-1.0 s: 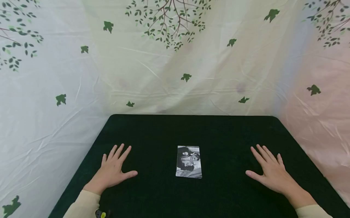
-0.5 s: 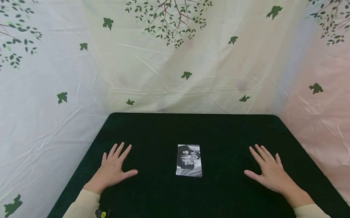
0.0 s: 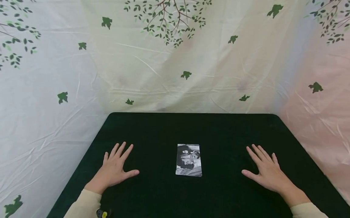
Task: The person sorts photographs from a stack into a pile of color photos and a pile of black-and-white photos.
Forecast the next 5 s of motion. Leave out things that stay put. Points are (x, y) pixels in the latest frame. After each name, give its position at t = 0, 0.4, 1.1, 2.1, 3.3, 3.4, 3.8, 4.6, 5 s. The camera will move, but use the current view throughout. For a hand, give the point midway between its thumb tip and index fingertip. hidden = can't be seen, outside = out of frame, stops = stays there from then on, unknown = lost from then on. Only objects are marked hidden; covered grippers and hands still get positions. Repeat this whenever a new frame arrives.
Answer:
left hand: (136, 158) (142, 157) (172, 157) (185, 163) unknown
right hand: (246, 158) (239, 157) (213, 156) (195, 160) (196, 156) (196, 155) (197, 152) (198, 152) (195, 153)

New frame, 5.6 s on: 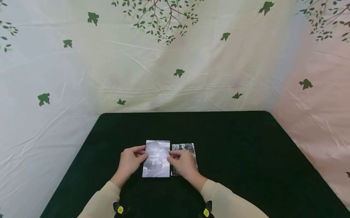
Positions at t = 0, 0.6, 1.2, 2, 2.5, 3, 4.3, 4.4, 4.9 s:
black-and-white photo of a dark-haired figure with striped pattern: (157, 158) (148, 162) stops
left hand: (148, 151) (138, 155) (138, 157) (138, 159) (139, 159) (146, 154) (175, 157) stops
right hand: (169, 156) (159, 158) (158, 159) (158, 159) (157, 160) (168, 156) (196, 155) stops

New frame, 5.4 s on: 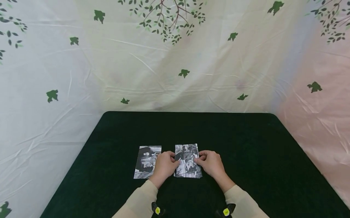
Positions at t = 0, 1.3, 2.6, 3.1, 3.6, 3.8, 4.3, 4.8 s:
black-and-white photo of a busy group scene: (188, 160) (190, 163) (189, 157) (189, 153) (184, 149) (179, 149) (171, 148) (159, 150)
left hand: (179, 159) (181, 160) (179, 152) (179, 149) (173, 145) (169, 145) (161, 145) (149, 147)
right hand: (197, 157) (200, 158) (200, 152) (200, 149) (195, 145) (191, 145) (182, 146) (170, 148)

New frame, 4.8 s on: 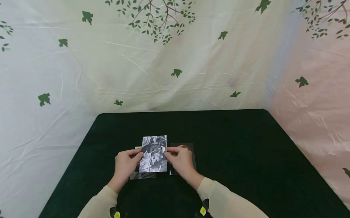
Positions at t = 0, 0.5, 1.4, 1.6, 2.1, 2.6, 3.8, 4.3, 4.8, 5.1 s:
black-and-white photo of a busy group scene: (154, 153) (144, 162) (146, 165) stops
color portrait photo: (185, 156) (185, 156) (185, 156) (185, 156) (185, 156) (185, 156) (185, 156) (185, 156) (181, 164) (182, 165)
left hand: (143, 151) (134, 160) (136, 163) (135, 163) (136, 164) (135, 164) (170, 156) (173, 157) stops
right hand: (166, 151) (156, 160) (156, 165) (156, 164) (156, 165) (156, 164) (199, 155) (194, 155) (192, 156) (191, 157)

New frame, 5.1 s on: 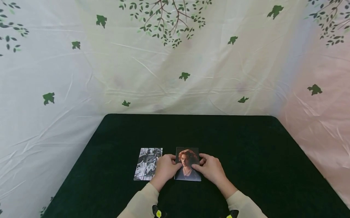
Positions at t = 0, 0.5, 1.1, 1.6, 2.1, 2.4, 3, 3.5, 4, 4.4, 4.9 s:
color portrait photo: (188, 163) (188, 167) (188, 166) (189, 166) (191, 165) (204, 163) (226, 167) stops
left hand: (180, 161) (179, 164) (179, 163) (179, 163) (182, 162) (194, 159) (215, 164) stops
right hand: (197, 160) (197, 163) (197, 163) (198, 162) (202, 157) (216, 157) (236, 163) stops

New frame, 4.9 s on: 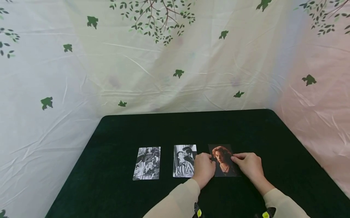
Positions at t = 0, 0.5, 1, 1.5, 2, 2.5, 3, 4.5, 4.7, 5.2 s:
black-and-white photo of a couple, one in a striped dress: (186, 160) (186, 160) (186, 160) (186, 160) (186, 160) (185, 162) (185, 162) (183, 158) (183, 157) (182, 155)
left hand: (214, 158) (209, 155) (177, 150) (177, 156) (178, 159) (179, 160) (178, 159) (175, 152) (176, 150) (173, 149)
right hand: (233, 156) (235, 154) (205, 153) (195, 154) (194, 158) (194, 158) (194, 158) (194, 154) (194, 153) (194, 150)

